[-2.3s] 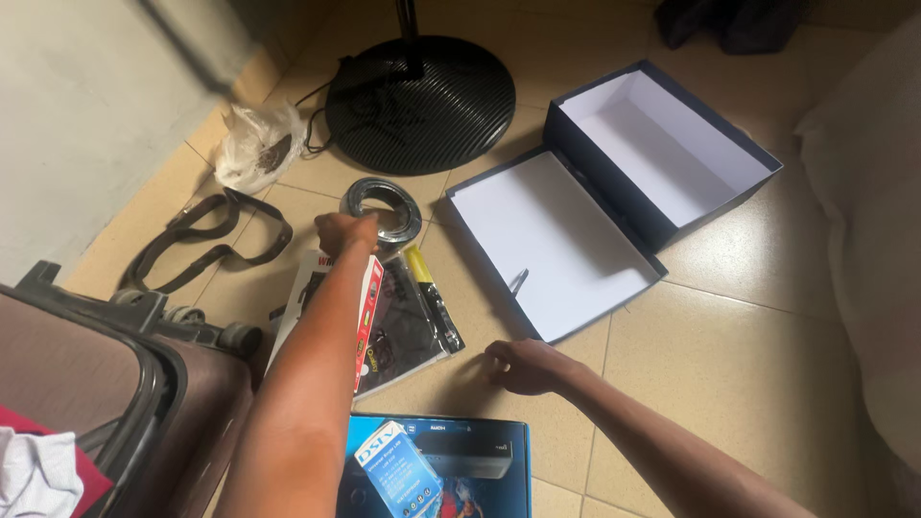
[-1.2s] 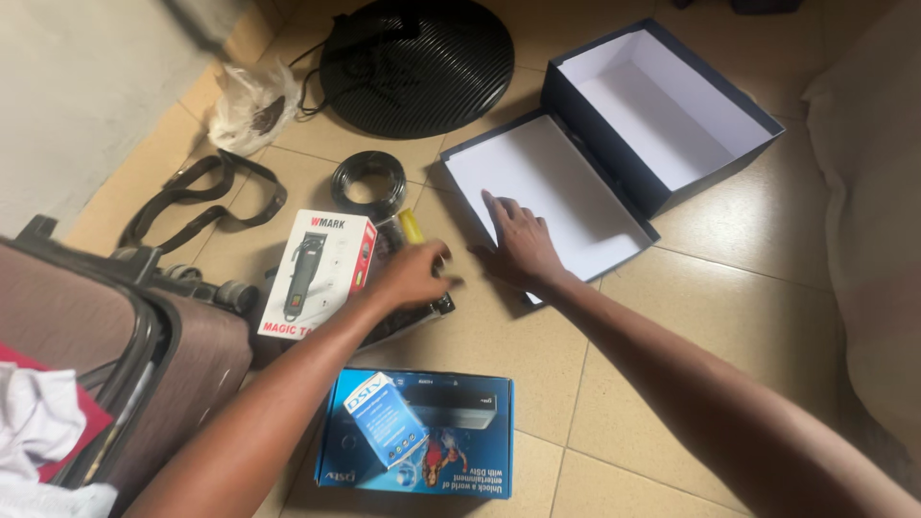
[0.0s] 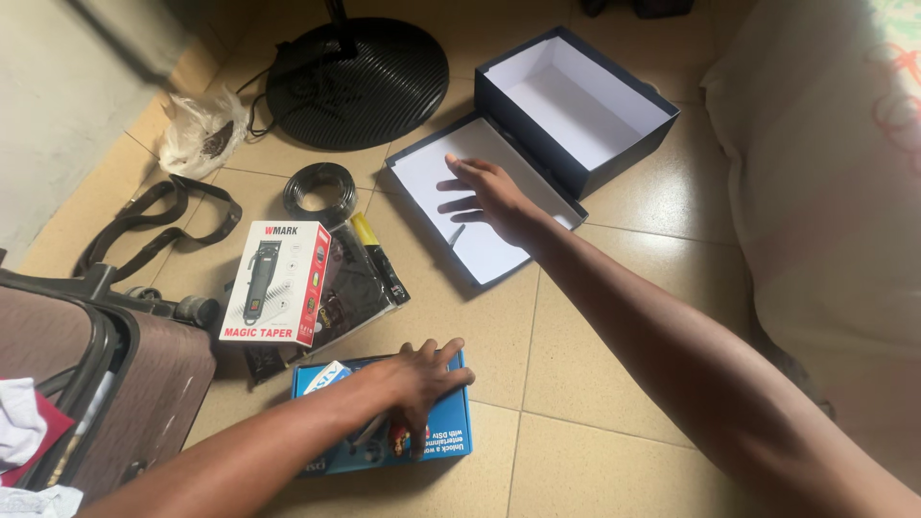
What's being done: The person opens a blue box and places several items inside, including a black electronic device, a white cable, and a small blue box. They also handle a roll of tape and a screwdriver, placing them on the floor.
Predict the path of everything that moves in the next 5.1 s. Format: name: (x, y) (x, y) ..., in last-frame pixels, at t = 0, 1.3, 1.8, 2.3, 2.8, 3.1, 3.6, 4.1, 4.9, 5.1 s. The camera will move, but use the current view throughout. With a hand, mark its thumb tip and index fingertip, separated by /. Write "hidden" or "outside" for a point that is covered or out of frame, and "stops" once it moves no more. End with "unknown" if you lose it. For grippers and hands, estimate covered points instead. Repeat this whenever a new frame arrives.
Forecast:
large blue DStv box: (386, 414) (377, 418) (413, 307) (389, 261) (415, 272) (418, 266) (417, 253) (417, 272) (425, 286) (413, 281)
left hand: (411, 459)/(469, 379) (437, 384)/(425, 313) (442, 246)/(425, 209) (387, 186)/(341, 192) (425, 187)/(369, 178) (414, 198)/(338, 185) (385, 219)/(373, 232) (351, 222)/(344, 234) (369, 235)/(354, 247) (344, 248)/(342, 262)
right hand: (453, 158)/(451, 169) (476, 115)/(463, 143) (472, 223)/(466, 231) (470, 267)/(474, 250) (417, 238)/(431, 217) (426, 238)/(444, 221) (442, 223)/(451, 214) (430, 246)/(455, 228) (383, 274)/(446, 216) (419, 249)/(428, 226)

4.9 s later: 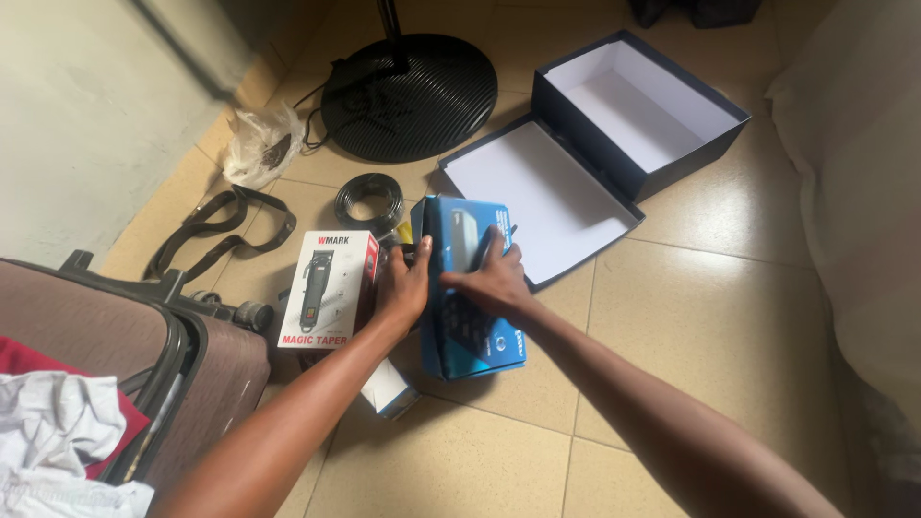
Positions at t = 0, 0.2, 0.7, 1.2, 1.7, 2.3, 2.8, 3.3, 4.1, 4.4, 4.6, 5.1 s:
large blue DStv box: (472, 295) (459, 290) (463, 308) (472, 313) (453, 320) (463, 310) (463, 328) (502, 275) stops
left hand: (426, 242)/(408, 254) (398, 255)/(394, 269) (388, 291)/(388, 311) (427, 269)/(397, 237) (483, 296)/(479, 267) (493, 388)/(509, 304) (476, 395)/(489, 381) (570, 237)/(566, 230) (658, 187)/(666, 126) (644, 183)/(647, 182) (643, 184)/(639, 169) (695, 309)/(649, 220)
right hand: (440, 281)/(500, 225) (476, 257)/(482, 235) (554, 239)/(544, 235) (551, 241)/(557, 234) (568, 266)/(560, 257) (618, 234)/(614, 242) (621, 222)/(619, 224) (603, 167)/(616, 158) (809, 247)/(804, 246) (795, 269)/(792, 266) (815, 237)/(817, 236) (755, 98)/(765, 85)

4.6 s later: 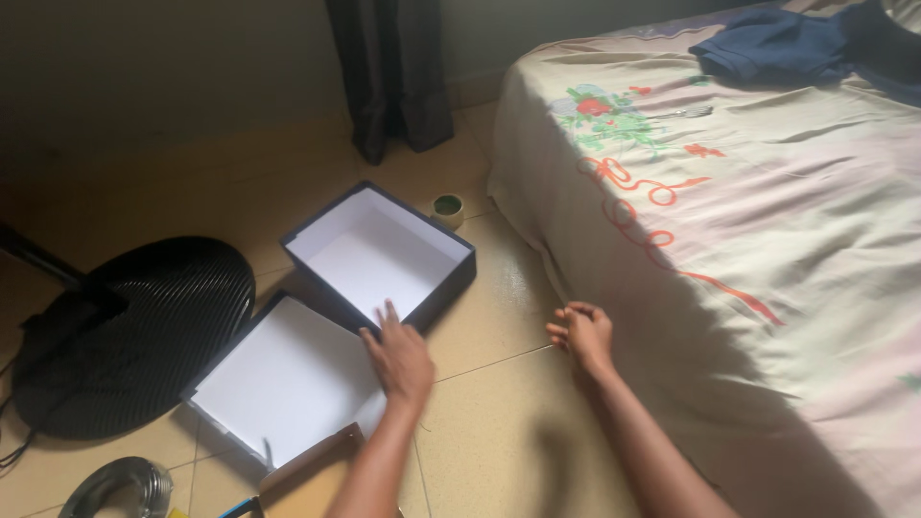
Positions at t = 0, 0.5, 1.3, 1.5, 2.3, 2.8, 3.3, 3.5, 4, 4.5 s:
roll of clear yellowish tape: (448, 210) (448, 210) (464, 175) (438, 214) (427, 286) (415, 271) (382, 240) (372, 244) (220, 326) (241, 402)
clear-handled screwdriver: (691, 114) (691, 114) (691, 114) (691, 114) hidden hidden hidden hidden (302, 281) (290, 374)
left hand: (416, 334)/(405, 320) (518, 433)/(443, 355) (491, 413)/(447, 352) (501, 407)/(440, 346) (469, 312)/(415, 248) (461, 297)/(402, 237) (433, 276)/(369, 208) (421, 277)/(349, 213) (229, 325)/(192, 317) (238, 424)/(217, 383)
right hand: (569, 312)/(571, 306) (469, 213)/(472, 198) (465, 187)/(475, 186) (437, 215)/(449, 212) (650, 112)/(650, 90) (663, 125)/(666, 102) (666, 125)/(669, 120) (592, 107)/(590, 101) (274, 246)/(248, 233) (255, 361)/(271, 354)

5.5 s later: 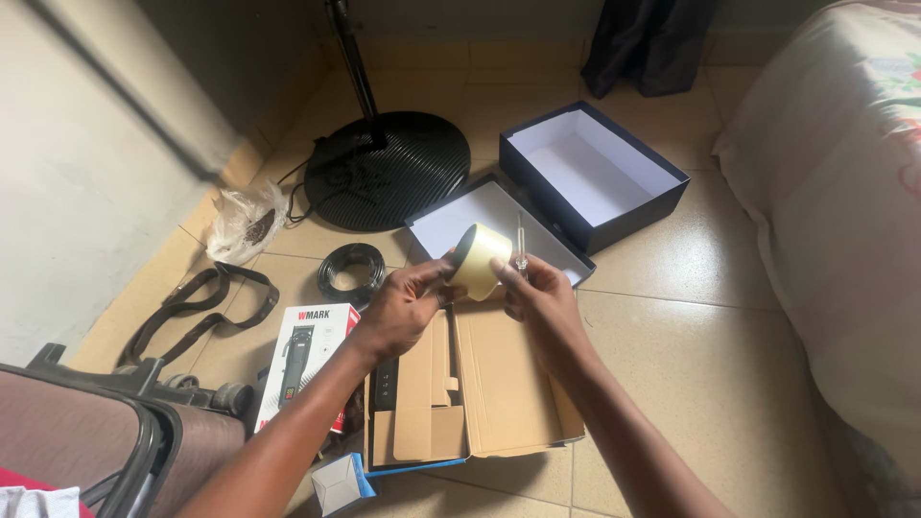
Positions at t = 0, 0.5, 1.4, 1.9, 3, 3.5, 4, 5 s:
roll of clear yellowish tape: (479, 262) (483, 268) (462, 285) (465, 288) (458, 260) (455, 247) (452, 244) (457, 238)
clear-handled screwdriver: (521, 252) (523, 268) (516, 260) (510, 263) (528, 258) (485, 276) stops
left hand: (455, 291)/(471, 268) (470, 280)/(465, 262) (459, 276)/(471, 250) (458, 271)/(462, 262) (436, 274)/(448, 272) (437, 248)/(424, 256) (437, 250)/(425, 264) (443, 251)/(432, 260)
right hand: (496, 265)/(490, 274) (488, 290)/(481, 287) (490, 275)/(495, 265) (491, 281)/(498, 273) (485, 265)/(484, 258) (488, 294)/(504, 309) (484, 278)/(490, 304) (496, 283)/(504, 294)

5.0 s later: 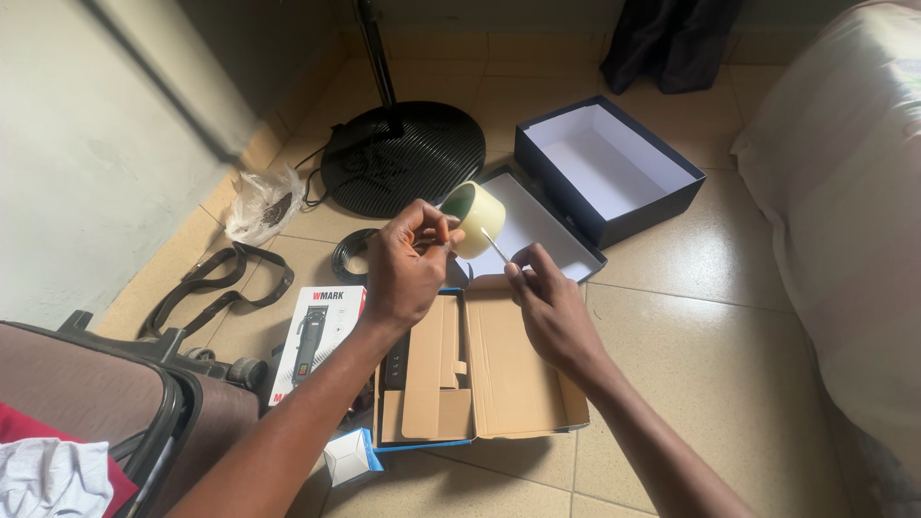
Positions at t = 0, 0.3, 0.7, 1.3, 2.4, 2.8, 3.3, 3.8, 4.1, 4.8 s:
roll of clear yellowish tape: (473, 219) (477, 223) (487, 241) (481, 252) (478, 254) (482, 254) (486, 250) (500, 259) (497, 256) (495, 270)
clear-handled screwdriver: (501, 253) (500, 251) (523, 231) (521, 223) (526, 228) (527, 226) (530, 229) (553, 234) (551, 242) (552, 247)
left hand: (458, 231)/(448, 239) (455, 240)/(452, 246) (467, 250)/(461, 255) (471, 256)/(462, 265) (466, 262)/(469, 268) (472, 262)/(471, 268) (478, 261)/(474, 267) (482, 259)/(476, 269) (487, 257)/(479, 265) (488, 295)/(479, 279)
right hand: (509, 266)/(516, 278) (505, 259)/(506, 274) (506, 257)/(520, 249) (511, 255)/(519, 248) (509, 260)/(519, 259) (511, 260)/(516, 260) (511, 255)/(512, 256) (535, 256)/(533, 263) (532, 263)/(532, 269) (540, 271)/(542, 275)

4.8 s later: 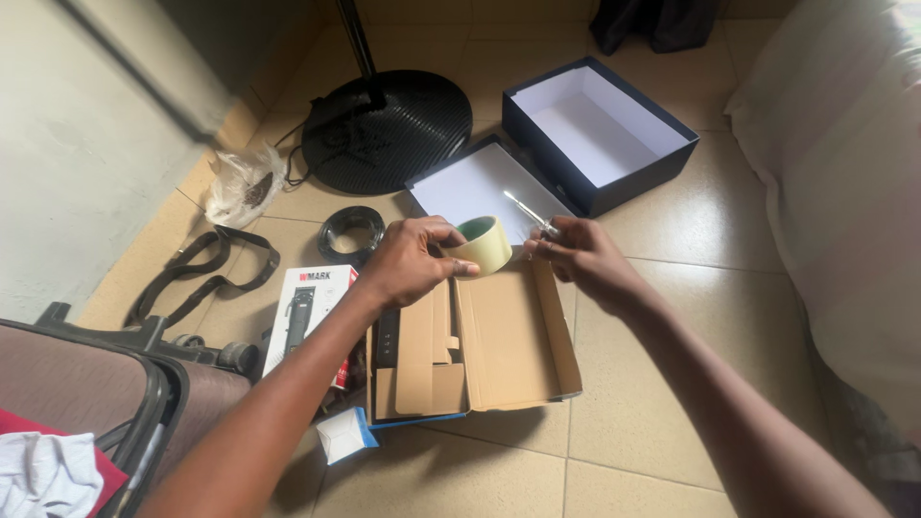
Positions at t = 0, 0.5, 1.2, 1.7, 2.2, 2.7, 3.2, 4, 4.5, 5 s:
large blue DStv box: (463, 342) (463, 342) (463, 342) (463, 342) (460, 341) (455, 339) (434, 335) stops
roll of clear yellowish tape: (479, 246) (553, 258) (691, 226) (672, 258) (658, 271) (617, 298) (617, 298) (617, 298) (617, 298) hidden
clear-handled screwdriver: (537, 220) (658, 216) (740, 273) (719, 289) (714, 303) (714, 303) (714, 303) (714, 303) (714, 303) hidden
black decoder device: (386, 340) (386, 340) (386, 340) (386, 340) (386, 340) (386, 340) (404, 307) (319, 295) (321, 314) (300, 316)
brown cardboard insert: (423, 353) (423, 353) (423, 353) (423, 353) (423, 353) (421, 341) (462, 351) (432, 346) (432, 336) (539, 266)
left hand: (472, 273)/(463, 256) (526, 283)/(525, 273) (678, 256)/(667, 232) (661, 291)/(639, 251) (473, 267)/(465, 262) (420, 356)/(395, 340) (442, 330)/(407, 315) (318, 311)/(337, 309) (324, 326)/(310, 305) (339, 332)/(257, 313)
right hand: (525, 245)/(529, 250) (653, 241)/(639, 236) (738, 283)/(733, 280) (720, 295)/(747, 289) (644, 263)/(660, 249) (550, 313)/(564, 294) (486, 341)/(480, 312) (468, 337)/(465, 315) (472, 306)/(480, 286) (594, 242)/(593, 222)

